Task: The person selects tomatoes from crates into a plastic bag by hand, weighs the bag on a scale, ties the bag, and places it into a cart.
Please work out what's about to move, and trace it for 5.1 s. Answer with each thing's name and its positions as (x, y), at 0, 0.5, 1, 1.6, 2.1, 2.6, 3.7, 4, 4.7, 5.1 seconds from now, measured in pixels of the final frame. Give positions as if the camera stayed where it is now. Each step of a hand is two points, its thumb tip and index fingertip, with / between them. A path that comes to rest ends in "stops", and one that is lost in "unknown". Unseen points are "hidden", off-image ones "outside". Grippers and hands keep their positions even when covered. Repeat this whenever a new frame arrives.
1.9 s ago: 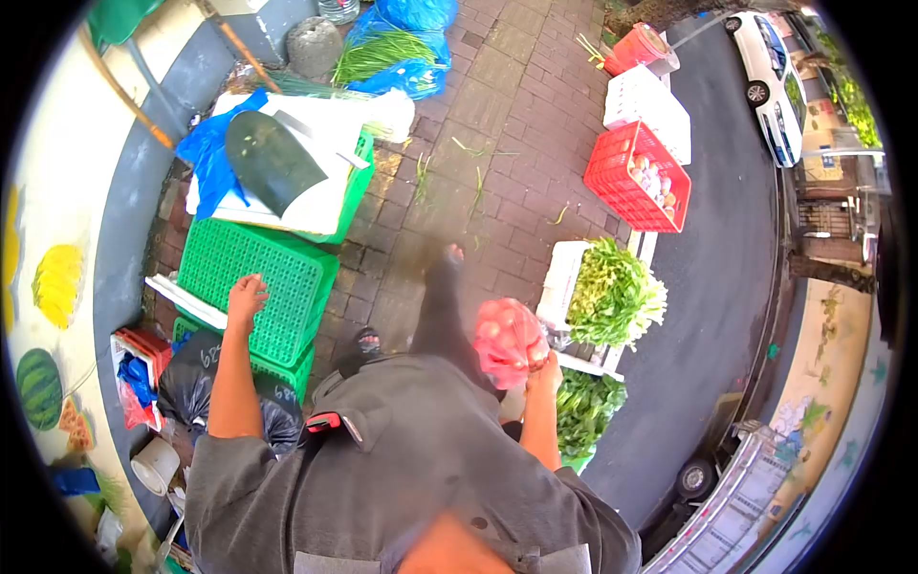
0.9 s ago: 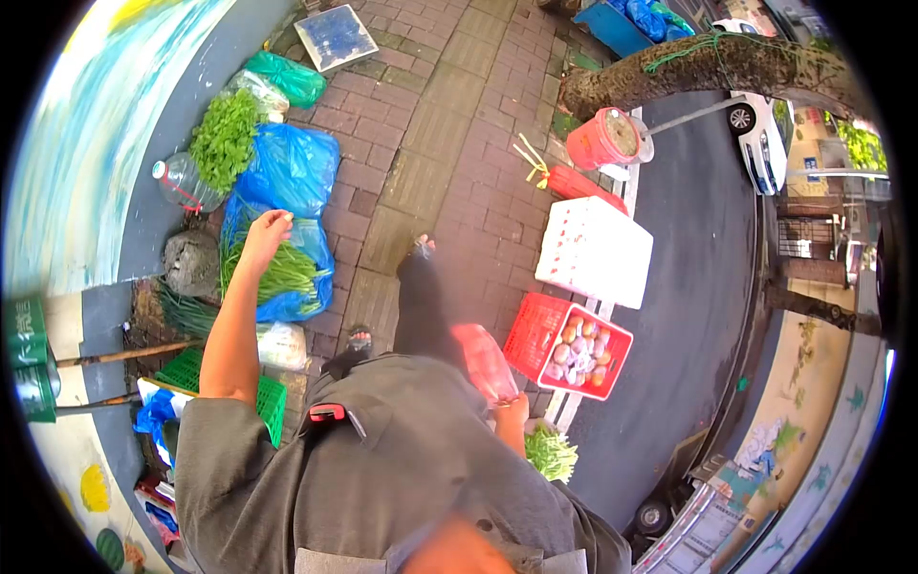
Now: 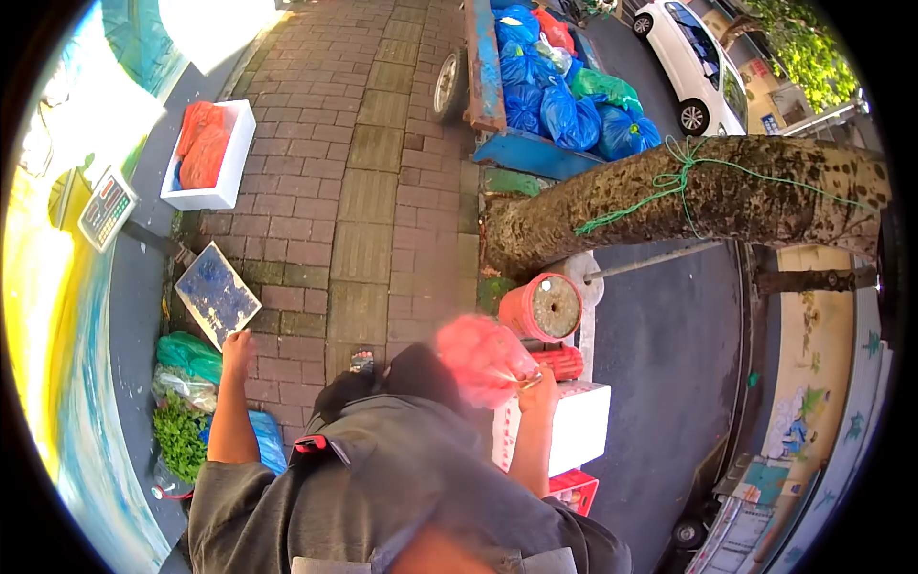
pink plastic bag of tomatoes: (485, 360) (537, 121) (535, 29) (543, 19) (549, 17) (547, 25) (539, 34) (534, 41) (526, 35) (526, 44)
left hand: (247, 331)/(250, 333) (312, 201)/(312, 210) (336, 80)/(333, 88) (522, 18)/(525, 15) (552, 28)/(563, 29) (547, 32)/(557, 35) (542, 40)/(545, 46) (532, 56)/(542, 58) (545, 44)/(547, 48) (547, 43)/(549, 45)
right hand: (543, 364)/(541, 368) (604, 128)/(596, 129) (589, 30)/(578, 29) (571, 22)/(567, 23) (565, 17)/(561, 19) (569, 29)/(564, 29) (555, 31)/(555, 36) (544, 26)/(546, 31) (549, 32)/(548, 36) (550, 51)/(547, 52)

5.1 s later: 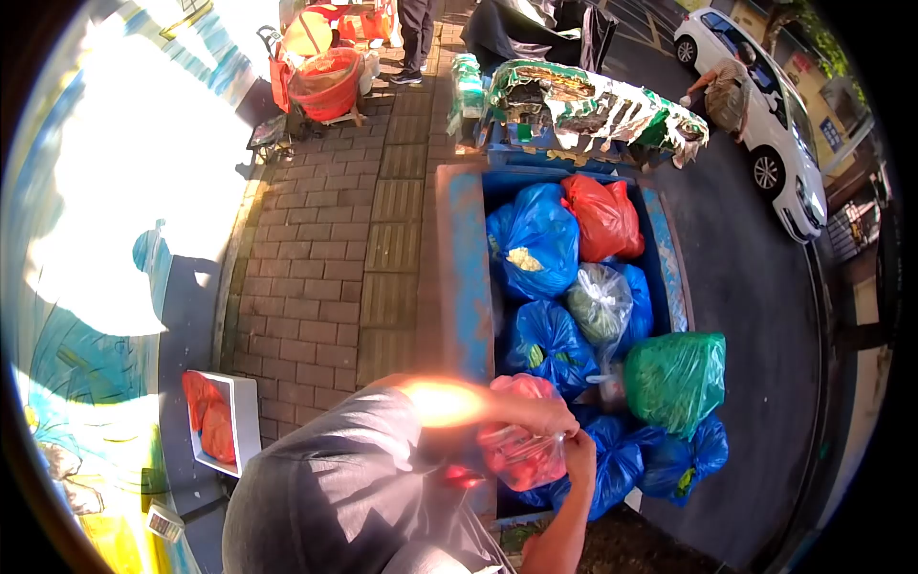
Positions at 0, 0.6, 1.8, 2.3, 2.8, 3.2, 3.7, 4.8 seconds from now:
pink plastic bag of tomatoes: (524, 432) (525, 433) (530, 435) (545, 434) (568, 404) (554, 399) (555, 402) (542, 397)
left hand: (562, 435)/(566, 434) (564, 434)/(567, 428) (561, 426)/(559, 423) (591, 434)/(577, 439) (593, 404)/(576, 412) (557, 401)/(547, 406) (591, 420)/(583, 411) (564, 422)/(556, 418)
right hand: (567, 437)/(565, 432) (566, 435)/(565, 426) (588, 448)/(594, 443) (604, 450)/(615, 443) (617, 428)/(627, 422) (603, 416)/(610, 412) (571, 420)/(571, 420) (572, 399)/(579, 396)

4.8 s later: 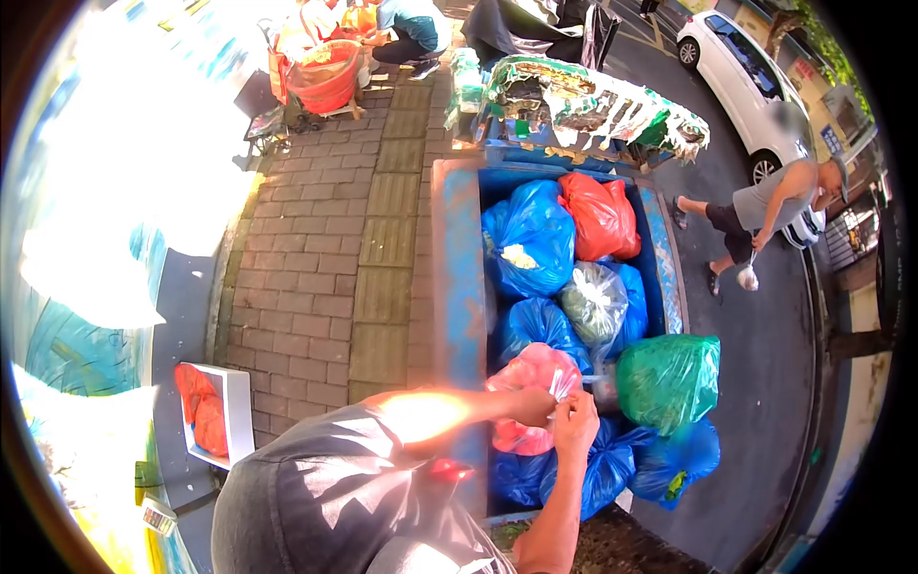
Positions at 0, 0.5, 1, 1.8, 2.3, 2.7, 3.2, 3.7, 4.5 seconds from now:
right hand: (564, 401)/(571, 397) (577, 414)/(579, 413) (552, 433)/(556, 428) (555, 413)/(557, 412) stops

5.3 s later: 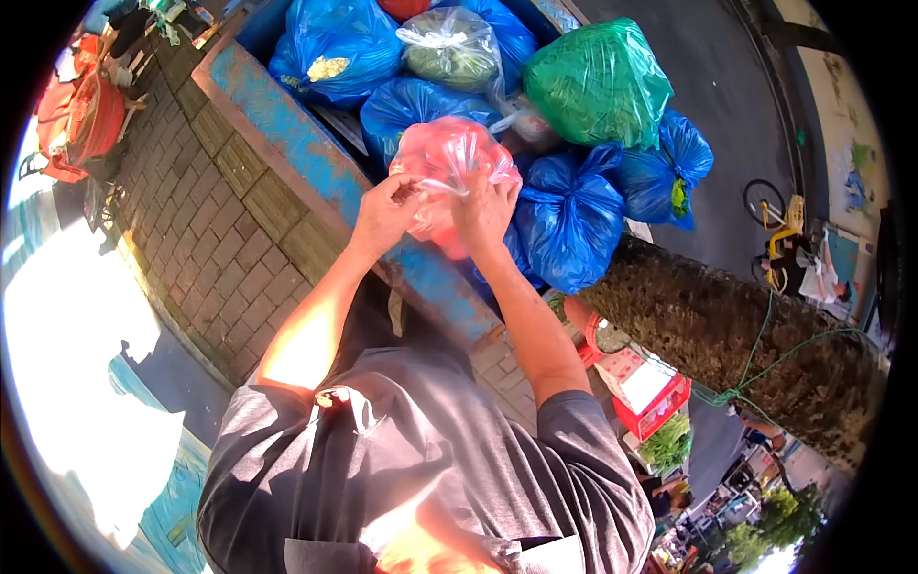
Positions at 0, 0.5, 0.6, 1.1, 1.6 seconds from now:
pink plastic bag of tomatoes: (452, 182) (454, 185) (455, 187) (502, 116) (501, 116)
left hand: (423, 194)/(420, 182) (393, 192)/(384, 189) (401, 184)/(397, 187) (450, 132)/(449, 142) (460, 135)/(451, 135)
right hand: (460, 194)/(478, 167) (473, 186)/(479, 172) (477, 181)/(483, 165) (536, 121)/(541, 107) (522, 156)/(542, 142)

